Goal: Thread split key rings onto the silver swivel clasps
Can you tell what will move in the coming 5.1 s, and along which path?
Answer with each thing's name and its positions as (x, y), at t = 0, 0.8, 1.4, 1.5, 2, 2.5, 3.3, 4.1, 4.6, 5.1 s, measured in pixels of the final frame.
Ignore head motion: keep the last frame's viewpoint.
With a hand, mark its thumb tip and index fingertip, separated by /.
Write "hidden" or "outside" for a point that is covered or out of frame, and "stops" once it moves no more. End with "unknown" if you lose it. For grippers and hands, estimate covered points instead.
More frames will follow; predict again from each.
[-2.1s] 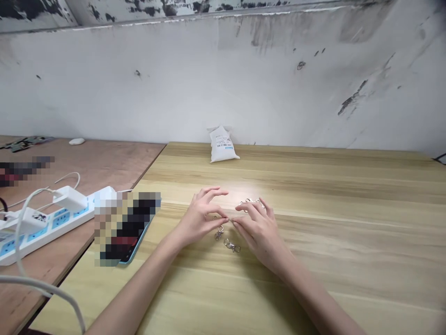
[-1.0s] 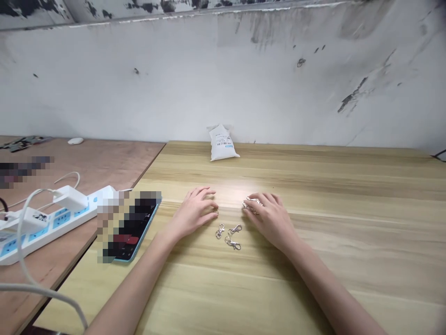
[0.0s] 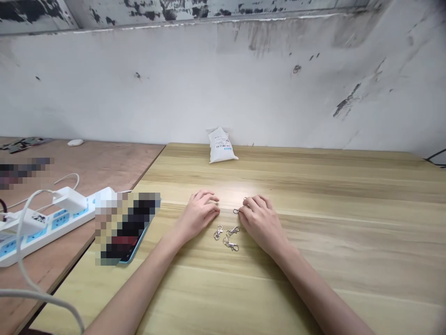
silver swivel clasp: (238, 211) (239, 220) (241, 225) (240, 225) (235, 215) (235, 213) (232, 220) (233, 225) (226, 225) (226, 225)
small split key ring: (218, 207) (220, 207) (221, 209) (221, 210) (224, 214) (229, 216) (230, 220) (229, 223) (222, 231) (222, 231)
left hand: (218, 211)/(220, 214) (219, 208)/(221, 207) (220, 209)/(221, 210) (221, 210)/(220, 212) (221, 214)/(223, 215) (227, 216)/(227, 218) (231, 220)/(230, 219) (226, 217)/(224, 225) (203, 206)/(202, 206) (201, 204)/(201, 206)
right hand: (242, 209)/(242, 215) (243, 216)/(242, 224) (246, 220)/(248, 229) (247, 219)/(247, 228) (241, 215)/(238, 216) (239, 211)/(237, 217) (235, 220)/(226, 220) (237, 223)/(237, 237) (255, 206)/(253, 210) (250, 207)/(247, 208)

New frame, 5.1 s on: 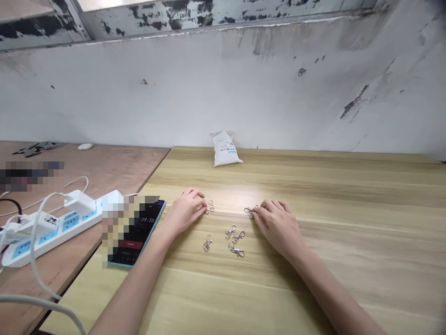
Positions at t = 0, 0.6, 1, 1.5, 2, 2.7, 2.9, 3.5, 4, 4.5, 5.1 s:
silver swivel clasp: (249, 213) (250, 216) (246, 217) (246, 218) (244, 219) (245, 221) (241, 219) (237, 221) (239, 220) (238, 220) (235, 225)
small split key ring: hidden (200, 205) (203, 205) (203, 199) (203, 201) (207, 202) (222, 210) (232, 219) (233, 219) (235, 220) (233, 225)
left hand: (207, 207)/(206, 210) (199, 205)/(199, 205) (203, 205)/(203, 207) (202, 202)/(203, 201) (201, 199)/(201, 202) (207, 201)/(207, 202) (221, 209)/(221, 211) (230, 219)/(232, 221) (230, 219)/(230, 223) (234, 219)/(234, 225) (233, 225)/(235, 220)
right hand: (256, 211)/(253, 213) (257, 213)/(255, 219) (253, 216)/(254, 225) (252, 218)/(252, 225) (251, 219)/(249, 225) (246, 221)/(244, 224) (243, 220)/(240, 224) (241, 223)/(238, 224) (245, 219)/(240, 221) (238, 219)/(238, 216) (240, 224)/(233, 223)

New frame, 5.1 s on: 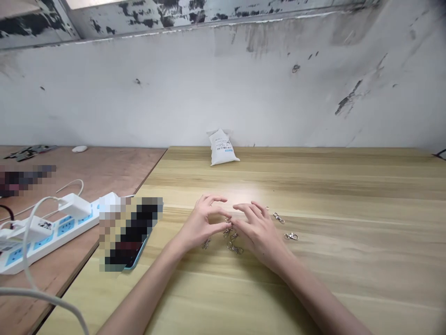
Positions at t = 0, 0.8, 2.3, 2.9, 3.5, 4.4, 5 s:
silver swivel clasp: hidden hidden (250, 212) (241, 218) (237, 216) (235, 219) (235, 220)
small split key ring: (231, 223) (229, 222) (225, 234) (225, 234) (225, 234) (225, 234) hidden
small split key ring: hidden hidden (217, 202) (219, 203) (230, 215) (230, 218) (230, 219)
left hand: (230, 224)/(233, 219) (228, 216)/(230, 220) (217, 203)/(218, 203) (216, 204)/(217, 205) (225, 212)/(223, 217) (228, 215)/(226, 220) (229, 216)/(226, 221)
right hand: (238, 222)/(230, 222) (238, 224)/(232, 233) (253, 211)/(249, 217) (247, 217)/(245, 220) (242, 216)/(239, 218) (242, 219)/(239, 223) (241, 220)/(239, 225)

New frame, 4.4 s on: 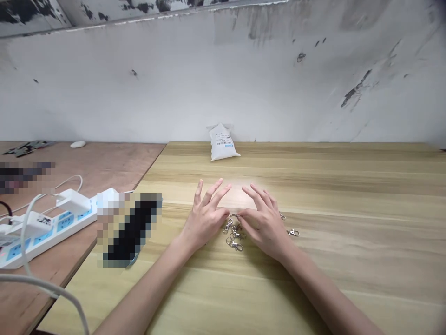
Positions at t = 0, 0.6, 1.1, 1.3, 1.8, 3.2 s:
left hand: (228, 211)/(225, 216) (229, 212)/(226, 217) (229, 212)/(228, 217) (228, 211)/(228, 215) (229, 212)/(232, 205) (229, 210)/(230, 213)

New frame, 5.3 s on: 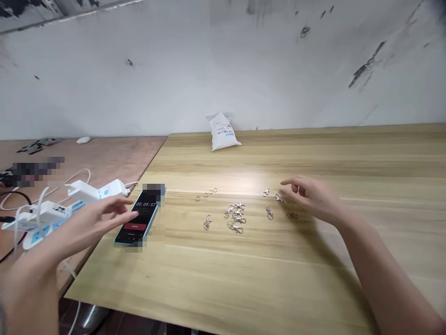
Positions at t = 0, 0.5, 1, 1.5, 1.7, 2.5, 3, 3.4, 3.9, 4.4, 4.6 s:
silver swivel clasp: (266, 193) (266, 193) (253, 197) (253, 208) (252, 208) (238, 193) (236, 199) (238, 201) (239, 200) stops
small split key ring: (197, 199) (198, 199) (200, 197) (206, 198) (211, 200) (230, 201) (233, 203) (223, 199) (221, 201) hidden hidden
right hand: (282, 190)/(281, 188) (267, 193)/(266, 198) (257, 196)/(258, 201) (257, 208)/(257, 210) (254, 205)/(255, 209) (245, 196)/(242, 197) (240, 202)/(239, 202) (244, 201)/(244, 204) stops

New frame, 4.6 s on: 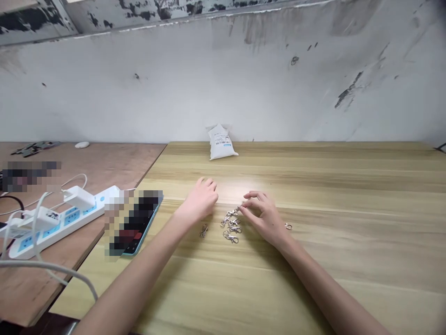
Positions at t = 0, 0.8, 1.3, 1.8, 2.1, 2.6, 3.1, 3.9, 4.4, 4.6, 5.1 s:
silver swivel clasp: (238, 208) (237, 213) (233, 212) (237, 210) (234, 211) (234, 216) (233, 215) (230, 215) (228, 214) (230, 214) (236, 207)
small split key ring: (216, 199) (222, 209) (225, 211) (228, 212) (228, 212) (226, 205) (231, 212) (227, 214) (226, 211) (226, 211) (233, 207)
left hand: (211, 203)/(214, 208) (222, 212)/(221, 214) (223, 216)/(223, 216) (226, 212)/(225, 215) (225, 213)/(224, 215) (222, 208)/(222, 210) (227, 212)/(226, 215) (228, 216)/(225, 218) (223, 211)/(222, 214) (223, 212)/(226, 212) (232, 208)/(235, 208)
right hand: (241, 208)/(241, 211) (238, 213)/(237, 215) (236, 212)/(236, 218) (240, 210)/(240, 216) (239, 211)/(237, 214) (236, 214)/(236, 217) (233, 218)/(234, 220) (235, 215)/(231, 217) (234, 217)/(229, 219) (236, 214)/(232, 218) (241, 207)/(236, 208)

